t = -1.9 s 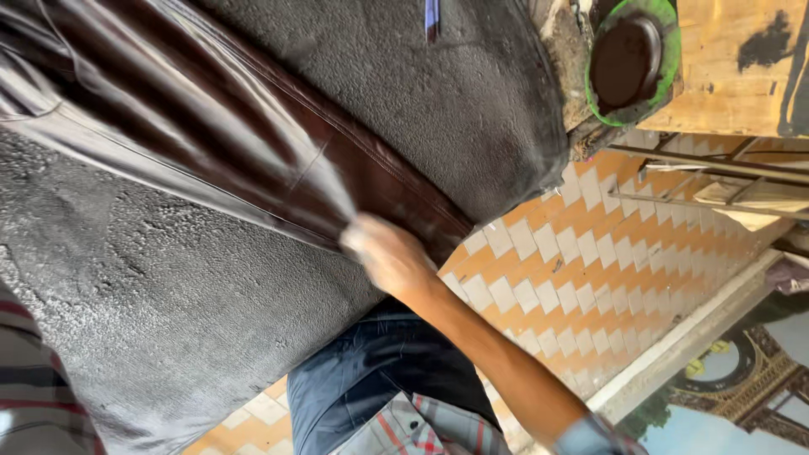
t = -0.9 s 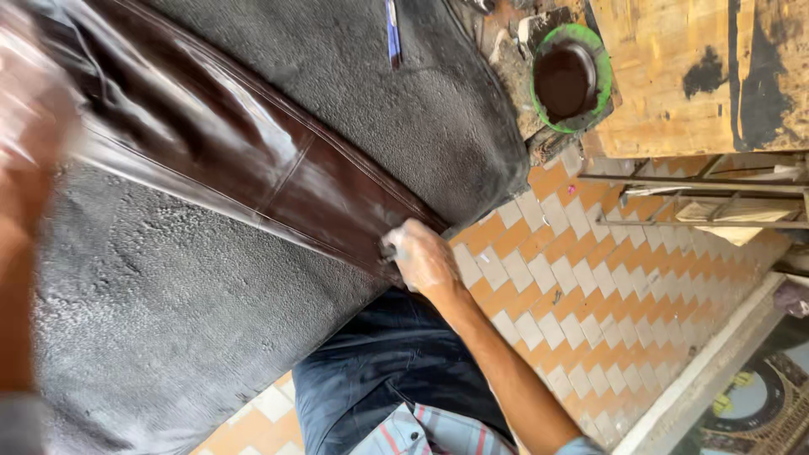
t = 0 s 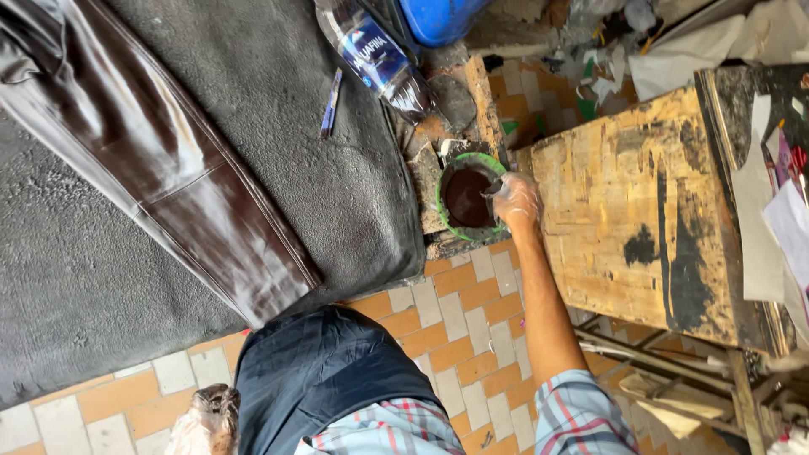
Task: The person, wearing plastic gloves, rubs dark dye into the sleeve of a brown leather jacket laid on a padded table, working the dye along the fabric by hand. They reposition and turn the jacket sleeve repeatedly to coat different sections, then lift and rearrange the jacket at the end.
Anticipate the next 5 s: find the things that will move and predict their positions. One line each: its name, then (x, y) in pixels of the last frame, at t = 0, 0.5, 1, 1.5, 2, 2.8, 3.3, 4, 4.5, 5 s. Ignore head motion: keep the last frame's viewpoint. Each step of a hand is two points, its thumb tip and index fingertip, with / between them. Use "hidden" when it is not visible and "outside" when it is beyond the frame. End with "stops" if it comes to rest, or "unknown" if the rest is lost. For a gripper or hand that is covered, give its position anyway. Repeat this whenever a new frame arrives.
brown leather jacket: (120, 126) (120, 126) (120, 126) (120, 126) (120, 126) (120, 126) (120, 126) (120, 126) (91, 112) (55, 83)
small dark dye sponge: (492, 190) (453, 177) (303, 313) (302, 308) (301, 303) hidden hidden (229, 318) hidden hidden
left hand: (237, 361)/(225, 357) (268, 345)/(261, 342) (283, 336)/(284, 338) (302, 389)/(308, 376) (319, 406)/(313, 393) outside/(365, 444) outside/(369, 447) (358, 450)/(354, 441) (331, 289)/(294, 280) (329, 293)/(299, 282)
right hand: (502, 186)/(502, 172) (444, 193)/(441, 176) (288, 283)/(269, 297) (264, 257)/(250, 264) (288, 283)/(270, 287) (240, 244)/(231, 246) (219, 265)/(210, 261) (219, 290)/(203, 302) (260, 227)/(251, 238) (234, 222)/(237, 231)

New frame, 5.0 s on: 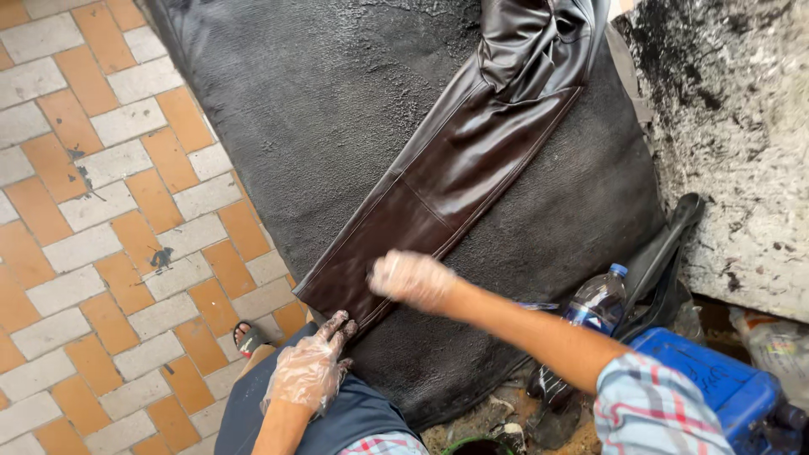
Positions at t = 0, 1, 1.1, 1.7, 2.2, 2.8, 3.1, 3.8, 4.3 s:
brown leather jacket: (499, 126) (498, 100) (497, 102) (484, 124) (477, 159) (501, 138) (527, 90) (545, 73) (570, 22)
small dark dye sponge: hidden (353, 215) (357, 218) (396, 251) (426, 275) (387, 320) (425, 291) hidden hidden
left hand: (345, 365)/(349, 325) (343, 364)/(346, 326) (343, 366)/(342, 332) (292, 337)/(302, 318) (296, 308)/(317, 293) (302, 317)/(346, 301) (308, 326)/(347, 310) (313, 319)/(323, 314) (308, 311)/(339, 313)
right hand: (400, 258)/(392, 262) (374, 202)/(362, 200) (334, 284)/(319, 282) (335, 278)/(326, 275) (415, 295)/(416, 276) (385, 324)/(400, 314) (420, 299)/(436, 292) (549, 126)/(546, 116) (482, 102)/(481, 93)

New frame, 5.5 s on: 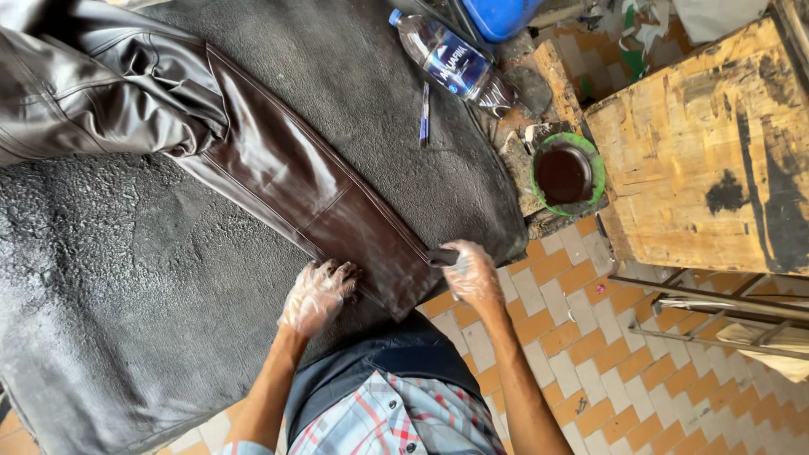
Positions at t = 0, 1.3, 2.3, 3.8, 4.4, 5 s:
brown leather jacket: (209, 133) (213, 136) (246, 143) (231, 129) (223, 128) (210, 131)
small dark dye sponge: (442, 257) (322, 250) (495, 283) (440, 235) stops
left hand: (340, 296)/(356, 274) (273, 223)/(283, 206) (289, 194)/(287, 197) (398, 290)/(391, 283) (389, 298)/(370, 293) (336, 270)/(340, 266)
right hand: (448, 265)/(448, 247) (344, 252)/(336, 242) (500, 292)/(496, 278) (444, 244)/(438, 221) (422, 259)/(422, 249) (399, 295)/(395, 286)

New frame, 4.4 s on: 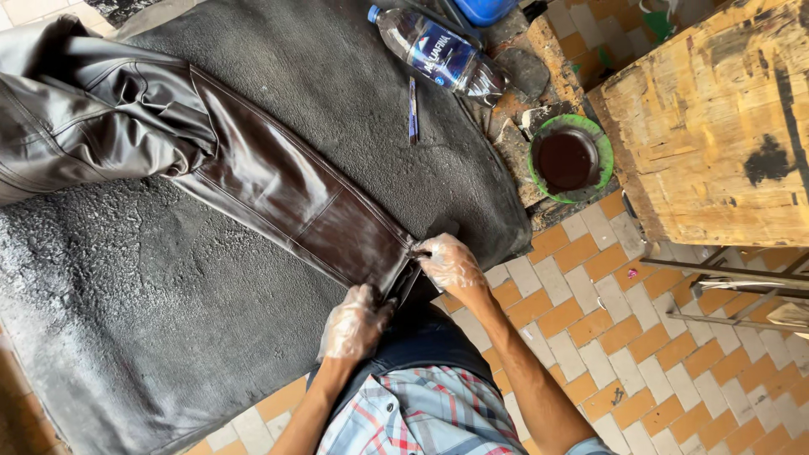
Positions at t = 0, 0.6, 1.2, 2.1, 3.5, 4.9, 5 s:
brown leather jacket: (209, 145) (200, 149) (193, 153) (198, 155) (194, 152) (184, 144) (189, 149)
left hand: (388, 300)/(370, 296) (335, 275)/(340, 270) (338, 309)/(344, 305) (335, 317)/(338, 302) (326, 283)/(323, 300) (317, 273)/(336, 283) (327, 278)/(341, 283)
right hand: (420, 258)/(419, 248) (401, 296)/(396, 287) (408, 266)/(397, 259) (399, 266)/(386, 266) (396, 283)/(382, 239) (393, 250)/(379, 252) (393, 261)/(377, 263)

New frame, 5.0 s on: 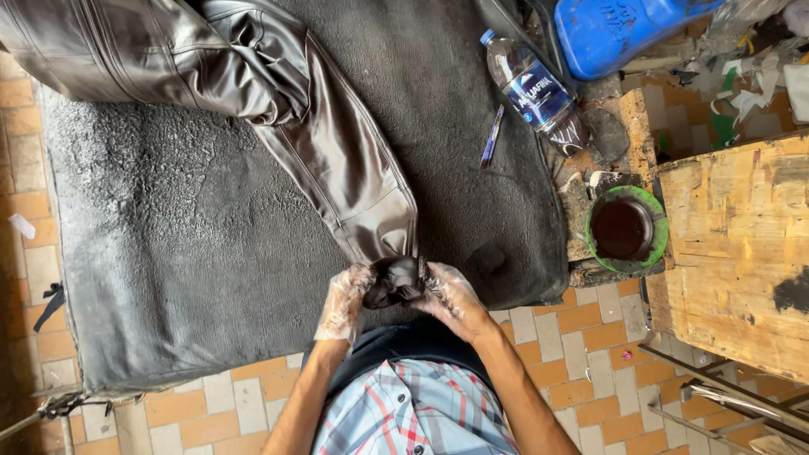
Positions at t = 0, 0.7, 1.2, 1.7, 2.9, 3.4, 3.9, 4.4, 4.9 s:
small dark dye sponge: (487, 259) (487, 259) (487, 259) (487, 259) (450, 264) (416, 263) (454, 242) (461, 283) (451, 287)
left hand: (368, 268)/(378, 277) (381, 270)/(389, 280) (356, 231)/(370, 236) (369, 248)/(378, 256) (350, 289)/(360, 278) (346, 282)/(356, 267) (354, 271)/(372, 263) (375, 236)/(430, 231) (332, 231)/(387, 207)
right hand: (435, 272)/(418, 269) (435, 274)/(436, 259) (429, 265)/(421, 253) (451, 258)/(436, 254) (456, 269)/(464, 238) (432, 270)/(410, 269) (466, 255)/(459, 233) (455, 285)/(466, 264) (441, 298)/(455, 282)

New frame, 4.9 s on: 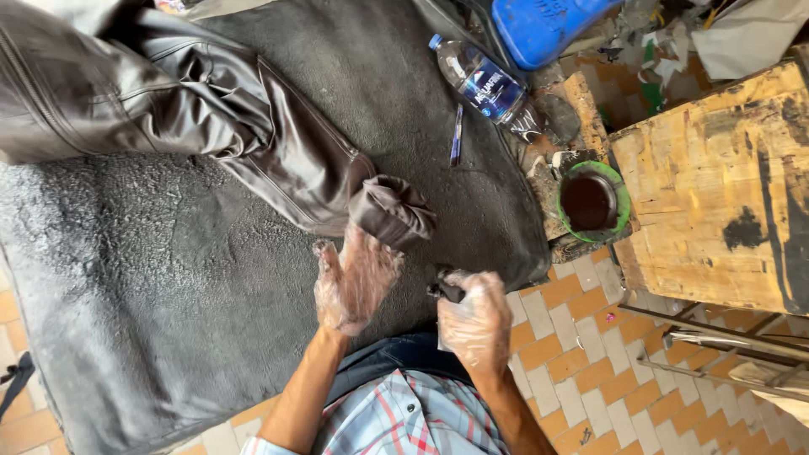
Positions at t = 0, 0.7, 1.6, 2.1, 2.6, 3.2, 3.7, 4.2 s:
brown leather jacket: (247, 133) (227, 118) (220, 127) (226, 134) (225, 128) (225, 125) (236, 124) (243, 130)
small dark dye sponge: (446, 286) (353, 257) (327, 281) (334, 313) (353, 275) (362, 264) (367, 280) (404, 257)
left hand: (320, 252)/(368, 219) (211, 269)/(264, 231) (298, 286)/(286, 275) (281, 285)/(278, 269) (224, 293)/(289, 260) (265, 282)/(308, 267) (305, 263)/(347, 263) (349, 246)/(389, 269)
right hand: (439, 298)/(449, 279) (374, 274)/(363, 256) (335, 289)/(330, 263) (335, 318)/(332, 294) (357, 296)/(346, 272) (376, 268)/(352, 269) (398, 268)/(369, 270) (411, 255)/(392, 264)

